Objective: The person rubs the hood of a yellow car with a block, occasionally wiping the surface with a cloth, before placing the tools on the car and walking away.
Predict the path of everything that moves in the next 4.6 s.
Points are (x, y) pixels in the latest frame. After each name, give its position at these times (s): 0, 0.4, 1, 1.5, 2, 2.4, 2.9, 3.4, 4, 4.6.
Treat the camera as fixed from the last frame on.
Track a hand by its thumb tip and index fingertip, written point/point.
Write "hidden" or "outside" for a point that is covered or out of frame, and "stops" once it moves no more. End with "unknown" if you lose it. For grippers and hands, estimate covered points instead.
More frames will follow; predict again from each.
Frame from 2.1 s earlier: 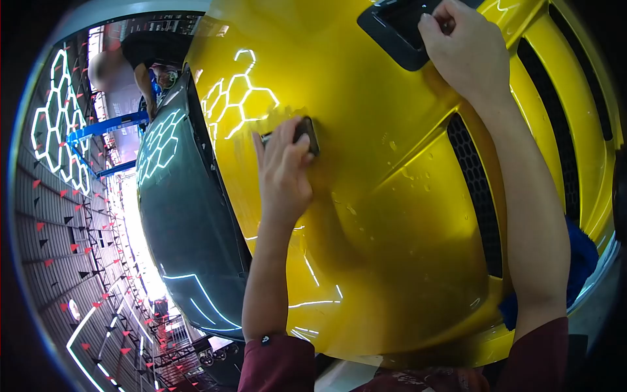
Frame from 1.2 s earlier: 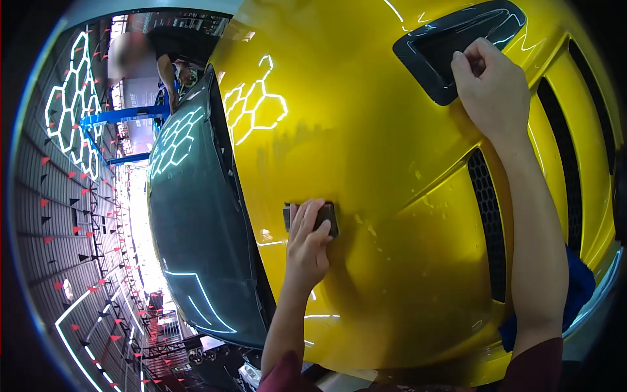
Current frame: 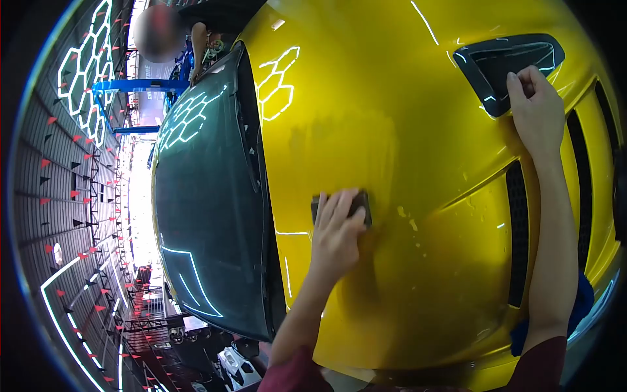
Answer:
black sanding block: (342, 210) (341, 208) (341, 136) (337, 133) (346, 185) (347, 188) (349, 132) (342, 132) (346, 148) (353, 175)
left hand: (354, 217)/(361, 206) (351, 219)/(355, 208) (343, 155)/(348, 141) (338, 147)/(343, 136) (354, 190)/(362, 182) (361, 204)/(364, 196) (349, 142)/(356, 137) (343, 148)/(349, 138) (343, 158)/(352, 151) (352, 178)/(360, 169)

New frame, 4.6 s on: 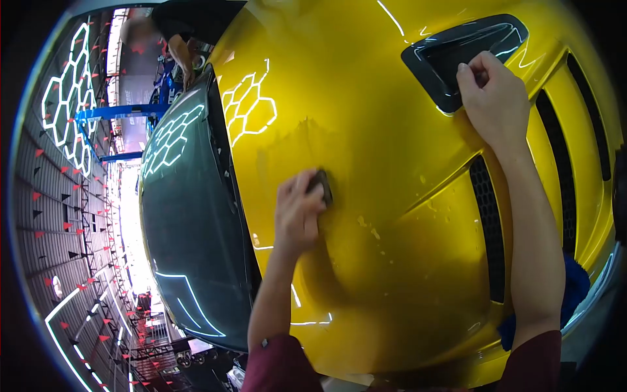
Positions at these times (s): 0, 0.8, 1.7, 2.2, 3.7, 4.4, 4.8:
black sanding block: (312, 190) (304, 196) (296, 153) (299, 140) (322, 138) (327, 153) (322, 134)
left hand: (313, 193)/(319, 183) (304, 196)/(313, 187) (298, 160)/(302, 150) (300, 153)/(305, 144) (323, 158)/(330, 145) (324, 168)/(332, 158) (316, 149)/(326, 137)

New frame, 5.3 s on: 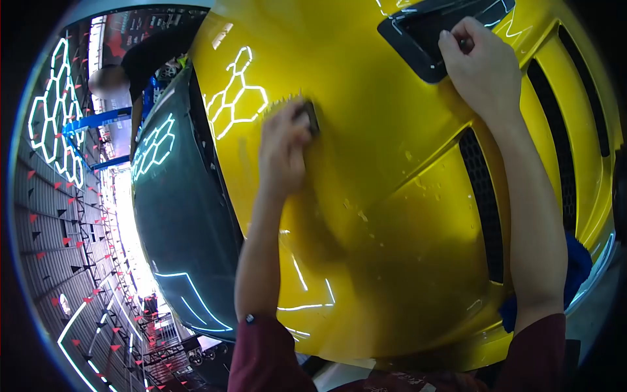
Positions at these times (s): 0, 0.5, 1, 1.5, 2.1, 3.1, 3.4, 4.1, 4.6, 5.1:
black sanding block: (302, 119) (308, 197) (308, 229) (300, 210) (300, 127) (292, 138) (262, 265) outside outside outside
left hand: (300, 134)/(307, 130) (323, 209)/(324, 201) (322, 243)/(325, 237) (312, 223)/(315, 216) (301, 142)/(308, 129) (310, 150)/(313, 140) (279, 274)/(266, 268) outside/(303, 384) outside outside
right hand: (443, 34)/(456, 41) (443, 34)/(454, 41) (444, 36)/(455, 44) (447, 36)/(455, 43) (448, 37)/(456, 45) (444, 3)/(459, 12) (416, 88)/(424, 92) outside outside outside

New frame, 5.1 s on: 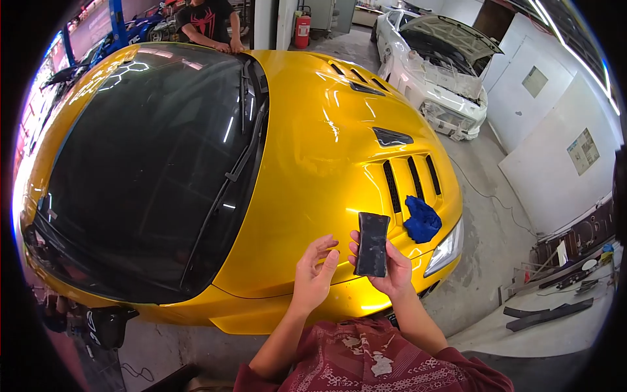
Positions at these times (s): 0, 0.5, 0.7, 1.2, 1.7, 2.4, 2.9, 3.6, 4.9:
black sanding block: (372, 244) (363, 255) (358, 242) (332, 169) (311, 127) (305, 142) (296, 129) (292, 132) (299, 155)
left hand: (334, 253)/(330, 238) (352, 261)/(349, 244) (348, 249)/(346, 236) (319, 172)/(318, 168) (264, 119)/(268, 124) (256, 122)/(263, 126) stops
right hand: (391, 241)/(364, 225) (367, 271)/(367, 254) (360, 263)/(363, 243) (331, 182)/(326, 163) (311, 134)/(306, 124) (307, 148)/(301, 138) (300, 138)/(294, 129) (298, 141)/(290, 132) (302, 161)/(294, 149)

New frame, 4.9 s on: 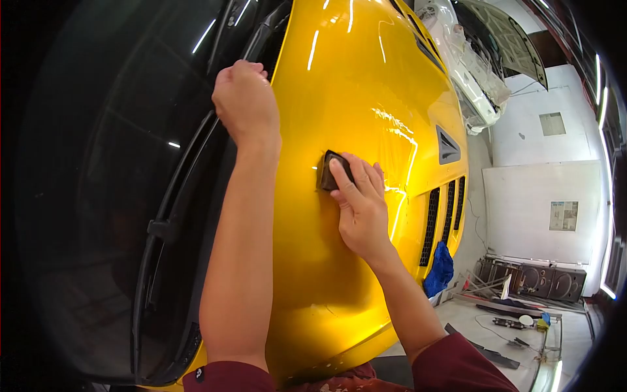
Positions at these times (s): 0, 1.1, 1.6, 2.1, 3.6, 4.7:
black sanding block: (338, 172) (331, 151) (334, 176) (329, 107) (330, 157) (326, 136)
right hand: (339, 186)/(332, 155) (338, 168)/(328, 139) (340, 187)/(330, 159) (333, 132)/(326, 104) (330, 173)/(328, 145) (325, 148)/(326, 122)

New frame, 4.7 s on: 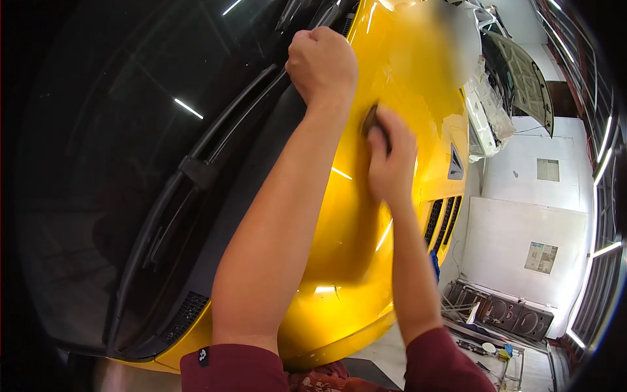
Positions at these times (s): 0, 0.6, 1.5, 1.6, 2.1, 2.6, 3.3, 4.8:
black sanding block: (375, 123) (372, 121) (394, 92) (396, 95) (398, 101) (384, 162) (379, 183) (377, 146)
left hand: (315, 32)/(328, 43) (314, 33)/(326, 44) (305, 31)/(312, 39) (309, 28)/(315, 36) (318, 37)/(324, 42) (326, 35)/(332, 39) (328, 38)/(334, 44) (320, 32)/(328, 45)
right hand: (372, 134)/(379, 111) (370, 134)/(377, 111) (381, 100)/(395, 75) (382, 104)/(397, 81) (381, 114)/(392, 92) (370, 173)/(380, 147) (368, 197)/(375, 172) (370, 161)/(375, 130)

